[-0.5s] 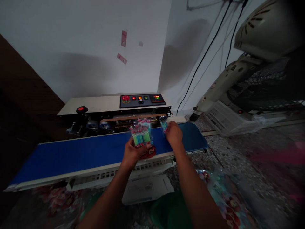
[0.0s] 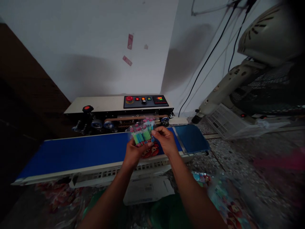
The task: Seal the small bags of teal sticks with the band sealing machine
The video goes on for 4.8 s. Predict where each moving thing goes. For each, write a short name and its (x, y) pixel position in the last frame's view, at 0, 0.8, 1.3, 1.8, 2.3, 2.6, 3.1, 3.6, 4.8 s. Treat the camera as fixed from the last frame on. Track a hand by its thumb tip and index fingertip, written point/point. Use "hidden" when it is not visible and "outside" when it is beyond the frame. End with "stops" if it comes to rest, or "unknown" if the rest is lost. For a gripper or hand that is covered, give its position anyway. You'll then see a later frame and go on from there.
small bunch of bagged teal and green sticks: (143, 137) (139, 137) (142, 136) (140, 137) (141, 138) (142, 138) (138, 138) (144, 140) (15, 220)
small bag of teal sticks: (139, 133) (64, 148) hidden hidden hidden hidden hidden hidden hidden
small bag of green sticks: hidden (174, 126) (168, 131) (138, 137) (93, 145) (93, 145) hidden hidden hidden
small bag of teal sticks: hidden hidden hidden (156, 128) (176, 129) (165, 132) (133, 137) (88, 145) hidden
small bag of green sticks: hidden hidden hidden hidden hidden hidden (155, 133) (178, 132) (71, 155)
left hand: (152, 144)/(148, 137) (147, 140)/(144, 136) (149, 142)/(147, 138) (148, 141)/(144, 135) (148, 141)/(144, 137) (149, 141)/(143, 135) (148, 141)/(144, 136) (151, 145)/(148, 139) (17, 221)/(15, 219)
right hand: (154, 132)/(154, 132) (181, 122)/(180, 123) (173, 123)/(173, 124) (162, 126)/(158, 129) (182, 125)/(183, 127) (169, 124)/(171, 125) (160, 128)/(155, 127) (183, 126)/(183, 127) (74, 226)/(62, 228)

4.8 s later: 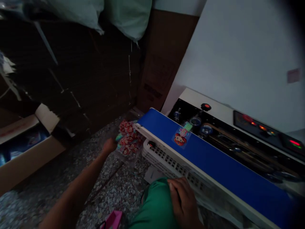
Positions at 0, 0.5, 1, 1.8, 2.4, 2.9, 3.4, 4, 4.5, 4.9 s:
small bunch of bagged teal and green sticks: (119, 137) (122, 135) (124, 133) outside hidden hidden hidden hidden (300, 215) (279, 200)
small bag of teal sticks: hidden hidden hidden (190, 204) hidden hidden hidden outside outside outside

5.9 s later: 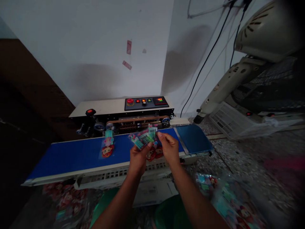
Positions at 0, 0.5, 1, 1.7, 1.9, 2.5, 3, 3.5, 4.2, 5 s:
small bunch of bagged teal and green sticks: (144, 141) (138, 142) (138, 144) (140, 144) (137, 143) (131, 142) (138, 144) (139, 143) hidden hidden
small bag of teal sticks: hidden (161, 135) (169, 134) (168, 130) (158, 136) (110, 141) (110, 141) hidden hidden hidden
small bag of teal sticks: hidden hidden hidden hidden hidden (150, 136) (179, 130) (158, 138) (101, 145) hidden
small bag of teal sticks: hidden hidden hidden hidden hidden hidden hidden hidden (176, 130) (128, 140)
left hand: (152, 144)/(149, 139) (148, 143)/(145, 141) (145, 145)/(143, 142) (146, 147)/(145, 145) (144, 145)/(142, 141) (140, 142)/(138, 139) (145, 145)/(142, 141) (145, 145)/(142, 140) (149, 147)/(146, 144) (148, 146)/(146, 141)
right hand: (160, 135)/(157, 135) (171, 130)/(169, 128) (176, 128)/(172, 128) (174, 125)/(174, 125) (161, 126)/(159, 125) (159, 131)/(156, 131) (185, 126)/(185, 126) (158, 130)/(156, 129) (181, 127)/(181, 127) unknown

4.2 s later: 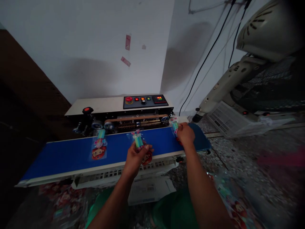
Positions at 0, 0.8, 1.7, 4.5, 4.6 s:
small bag of teal sticks: (175, 129) (127, 140) hidden hidden hidden
small bag of teal sticks: (141, 146) hidden (154, 143) hidden hidden
thick bunch of bagged teal sticks: hidden hidden hidden (246, 144) (230, 133)
left hand: (149, 146)/(146, 143) (148, 146)/(145, 140) (178, 175)/(173, 163) (249, 157)/(237, 143) (231, 145)/(222, 130)

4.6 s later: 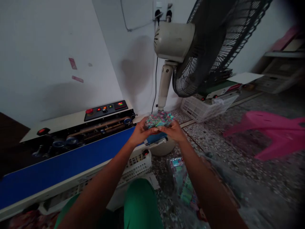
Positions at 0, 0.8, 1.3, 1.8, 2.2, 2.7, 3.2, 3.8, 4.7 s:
thick bunch of bagged teal sticks: (159, 121) (148, 127) (115, 133) (95, 141) (96, 141) (94, 140) (94, 140) (95, 141) (92, 141)
small bag of teal sticks: hidden hidden hidden (126, 126) (133, 130) (103, 141) (56, 158) (56, 158) hidden
small bag of teal sticks: hidden hidden hidden hidden hidden hidden hidden (130, 131) (62, 155)
left hand: (157, 130)/(155, 120) (149, 137)/(147, 126) (119, 145)/(119, 137) (102, 147)/(103, 143) (103, 149)/(104, 146) (101, 147)/(102, 144) stops
right hand: (158, 128)/(157, 123) (147, 132)/(147, 125) (126, 130)/(125, 127) (134, 117)/(135, 120) (136, 123)/(138, 126) (104, 136)/(105, 137) unknown

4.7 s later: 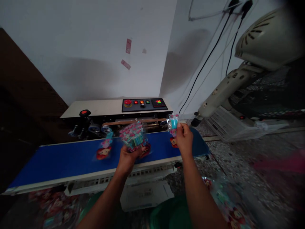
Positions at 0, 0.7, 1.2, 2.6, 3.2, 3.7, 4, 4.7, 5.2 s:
thick bunch of bagged teal sticks: (134, 138) (137, 136) (130, 137) (136, 139) (137, 137) (141, 139) (141, 140) (142, 141) (137, 140)
small bag of teal sticks: (173, 130) (157, 139) (115, 148) hidden hidden hidden hidden hidden hidden
small bag of teal sticks: hidden hidden hidden (177, 134) (155, 140) (115, 147) (115, 147) hidden hidden
small bag of teal sticks: hidden hidden hidden hidden hidden hidden (156, 131) (166, 134) hidden
right hand: (180, 125)/(176, 126) (158, 130)/(156, 127) (163, 131)/(158, 126) (181, 128)/(180, 128) (156, 133)/(152, 129) (153, 135)/(150, 134) (163, 130)/(159, 131) (170, 127)/(170, 128) (163, 129)/(159, 130)

